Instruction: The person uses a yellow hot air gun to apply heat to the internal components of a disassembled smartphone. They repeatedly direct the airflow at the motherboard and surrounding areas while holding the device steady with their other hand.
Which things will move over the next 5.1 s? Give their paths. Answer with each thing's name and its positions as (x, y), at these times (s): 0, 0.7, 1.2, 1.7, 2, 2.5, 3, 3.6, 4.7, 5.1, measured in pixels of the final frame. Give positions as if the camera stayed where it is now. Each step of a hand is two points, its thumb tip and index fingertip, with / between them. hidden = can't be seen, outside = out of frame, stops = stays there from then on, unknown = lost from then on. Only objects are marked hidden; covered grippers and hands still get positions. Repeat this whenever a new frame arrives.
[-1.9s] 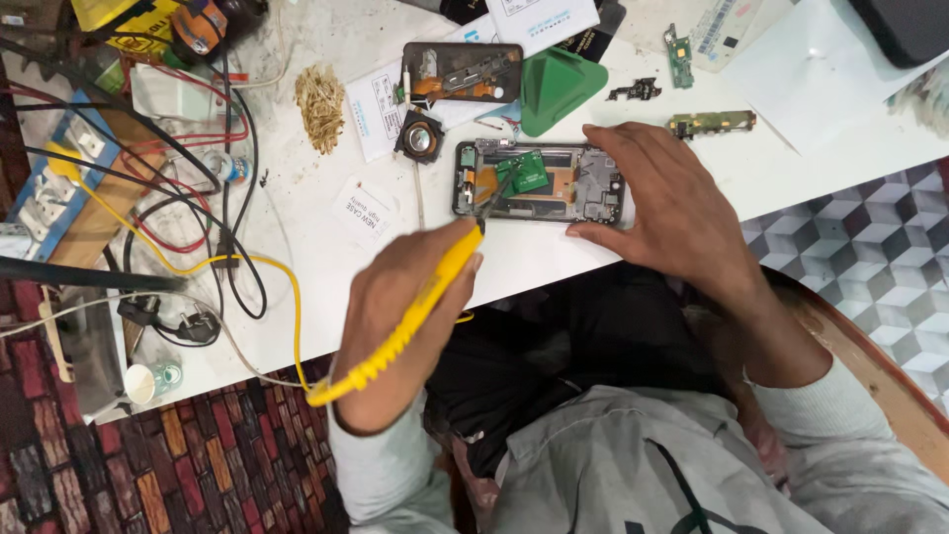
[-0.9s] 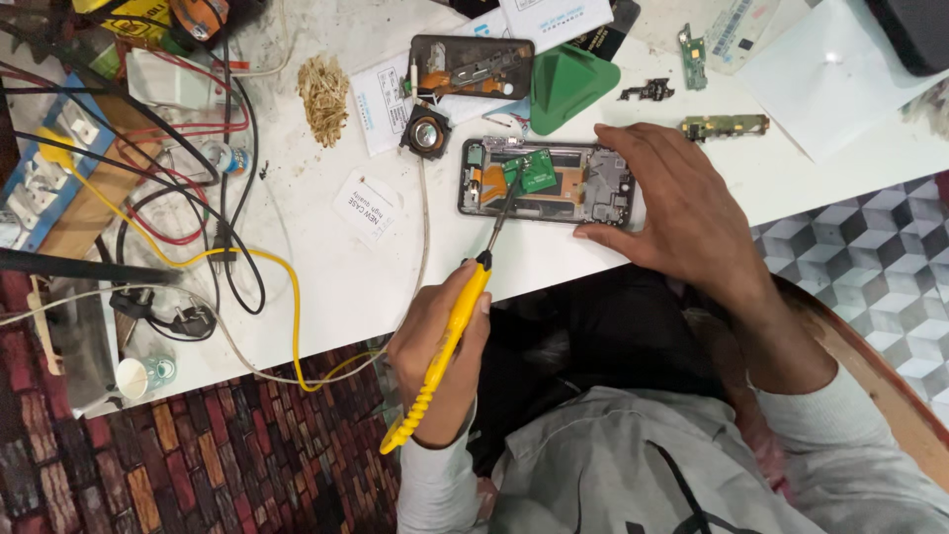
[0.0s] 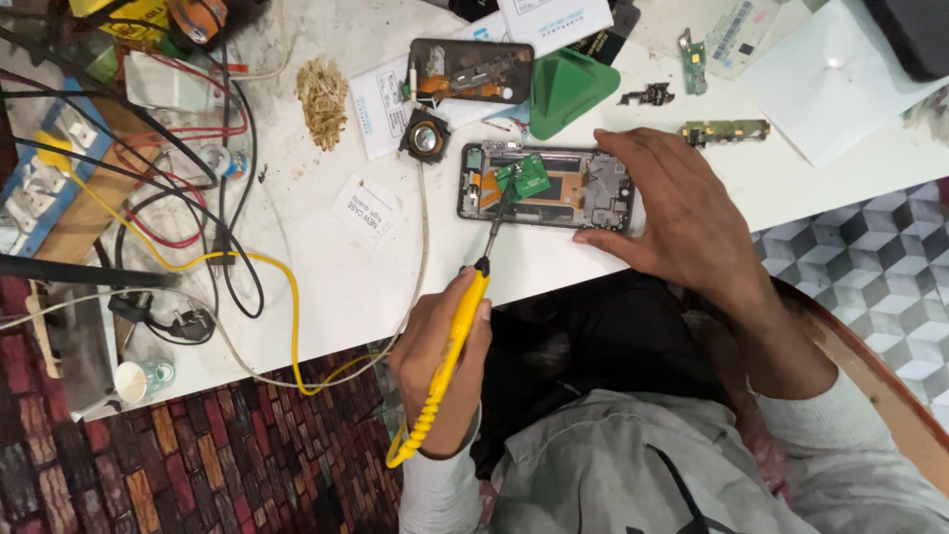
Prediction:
yellow soldering iron: (466, 311) (466, 312) (468, 311) (470, 312) (469, 311) (462, 305) (384, 157) (341, 283) (318, 240) (315, 252)
left hand: (483, 305)/(468, 272) (483, 306)/(465, 273) (484, 304)/(470, 269) (486, 303)/(471, 270) (485, 303)/(468, 270) (483, 297)/(473, 256) (423, 181)/(432, 148) (357, 269)/(346, 241) (327, 226)/(306, 203) (322, 235)/(303, 213)

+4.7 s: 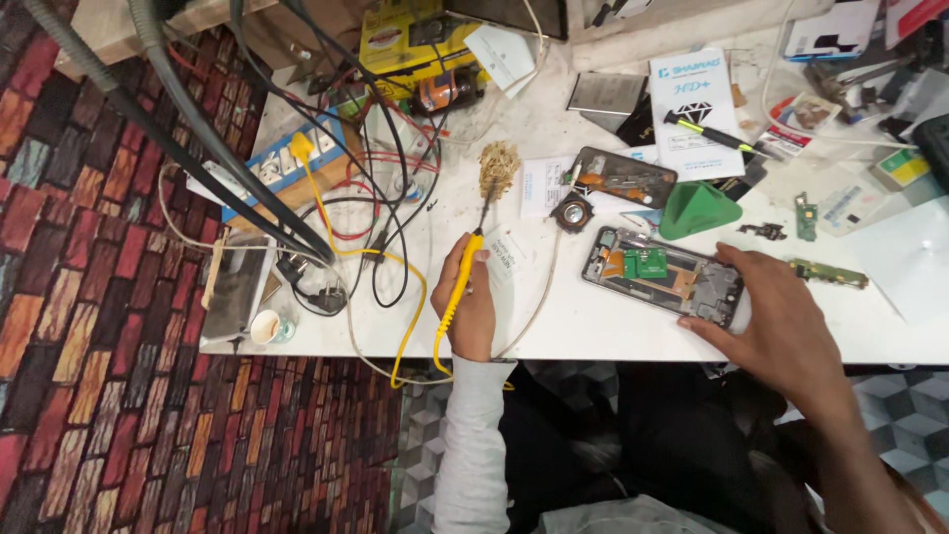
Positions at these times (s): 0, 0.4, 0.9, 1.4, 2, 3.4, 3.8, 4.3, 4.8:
yellow soldering iron: (466, 264) (468, 269) (609, 373) (618, 362) (637, 357) (645, 342) (648, 333) stops
opened smartphone with green circuit board: (663, 277) (674, 273) (689, 267) stops
left hand: (479, 256)/(469, 235) (480, 258)/(471, 238) (622, 368)/(614, 336) (629, 354)/(623, 326) (648, 352)/(643, 318) (658, 341)/(667, 298) (662, 336)/(668, 291) (661, 334)/(669, 292) (654, 333)/(662, 291)
right hand: (687, 323)/(724, 248) (696, 322)/(736, 247) (692, 324)/(748, 247) stops

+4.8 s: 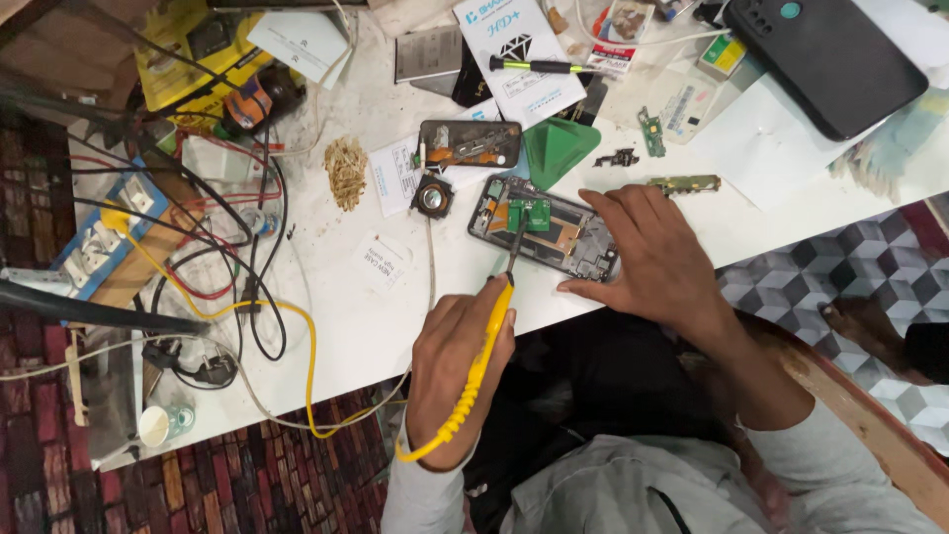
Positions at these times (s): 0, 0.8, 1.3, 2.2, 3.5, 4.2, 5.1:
yellow soldering iron: (495, 322) (494, 325) (501, 328) (507, 327) (334, 286) (333, 284) (335, 299)
left hand: (508, 322)/(500, 278) (507, 319)/(497, 277) (512, 321)/(504, 282) (519, 316)/(516, 267) (341, 271)/(323, 250) (338, 265)/(323, 244) (340, 284)/(329, 262)

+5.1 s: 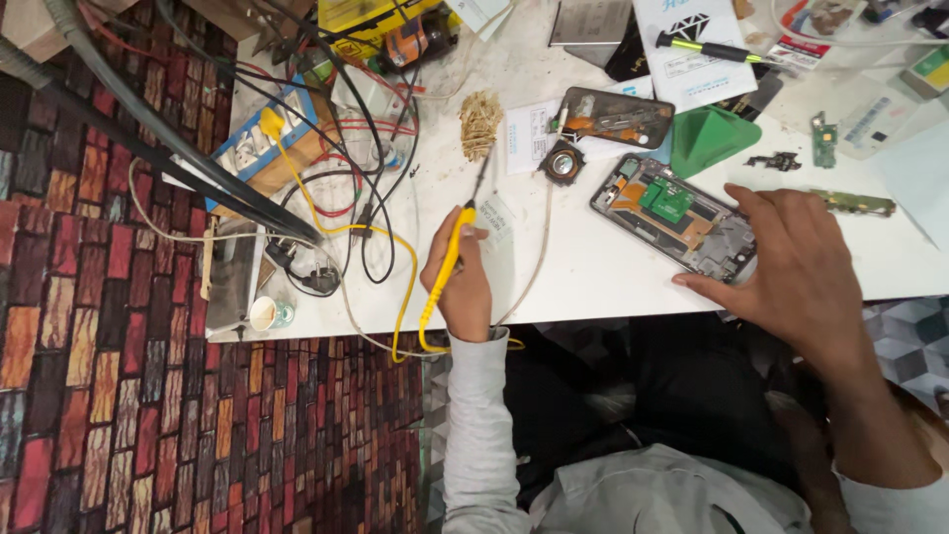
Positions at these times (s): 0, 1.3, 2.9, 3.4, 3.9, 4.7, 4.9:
yellow soldering iron: (454, 243) (639, 317) hidden (555, 268) (597, 295) (608, 287) (586, 286)
opened smartphone with green circuit board: (675, 218) (705, 216) (723, 195) (704, 198) (687, 198) (697, 194) (717, 197)
left hand: (463, 230)/(457, 207) (651, 309)/(653, 272) unknown
right hand: (681, 283)/(737, 189) (692, 286)/(759, 189) (729, 247)/(740, 178) (688, 259)/(746, 184) (677, 263)/(741, 179) (682, 268)/(743, 178) (695, 268)/(760, 179)

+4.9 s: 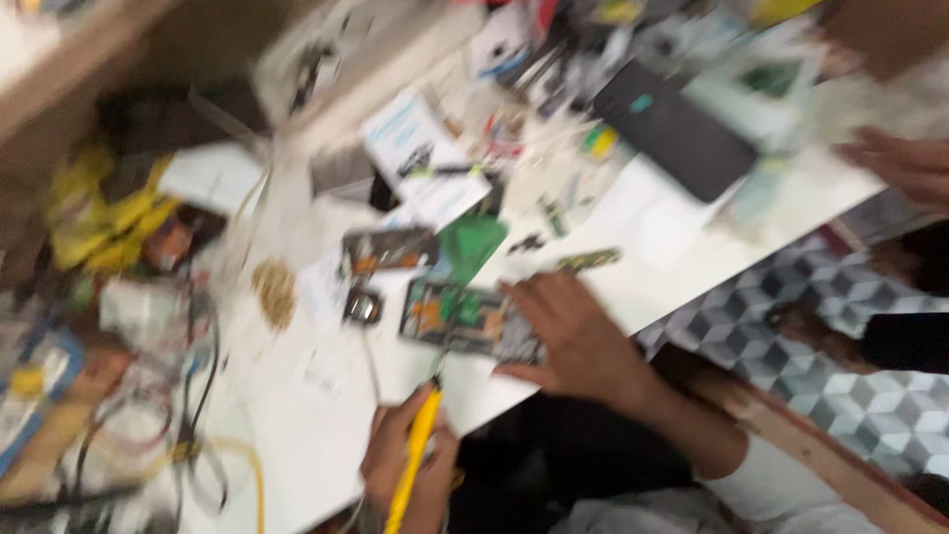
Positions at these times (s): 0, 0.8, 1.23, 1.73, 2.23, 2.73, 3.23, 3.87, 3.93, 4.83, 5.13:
yellow soldering iron: (421, 427) (401, 347) (400, 358) (400, 368) (401, 382) (401, 402) (404, 399) (375, 312) (375, 296) (294, 466) (277, 447)
opened smartphone with green circuit board: (472, 322) (488, 307) (488, 307) (473, 295) (459, 321) (468, 295) (460, 296) (465, 301) (464, 302) (471, 312) (474, 312)
left hand: (432, 419)/(421, 389) (409, 334)/(398, 324) (410, 348)/(393, 335) unknown
right hand: (498, 373)/(508, 280) (612, 368)/(707, 290) (512, 360)/(551, 273) (519, 318)/(510, 273) (479, 375)/(502, 315) (497, 335)/(522, 261) (484, 338)/(510, 265) (486, 342)/(511, 270) (486, 343)/(511, 270) (497, 337)/(521, 271) (505, 335)/(525, 271)

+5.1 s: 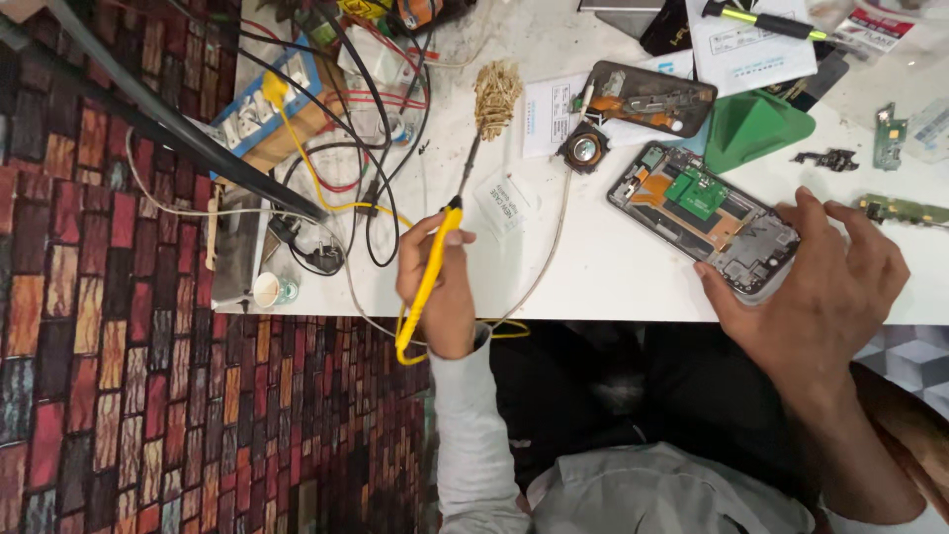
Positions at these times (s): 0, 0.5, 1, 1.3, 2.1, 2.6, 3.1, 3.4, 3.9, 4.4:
yellow soldering iron: (437, 249) (455, 222) (457, 258) (605, 354) (611, 326) (614, 322) (611, 323) (615, 325) (649, 307) (677, 270)
opened smartphone with green circuit board: (704, 220) (700, 225) (714, 229) (720, 218) stops
left hand: (453, 233)/(441, 216) (469, 205)/(464, 189) (473, 248)/(467, 232) (626, 341)/(616, 319) (630, 313)/(625, 294) (635, 312)/(628, 290) (632, 313)/(624, 288) (636, 312)/(630, 290) (668, 310)/(683, 277) (702, 278)/(723, 238)
right hand: (714, 262)/(805, 203) (710, 274)/(798, 208) (714, 275)/(809, 206) (717, 274)/(825, 202) stops

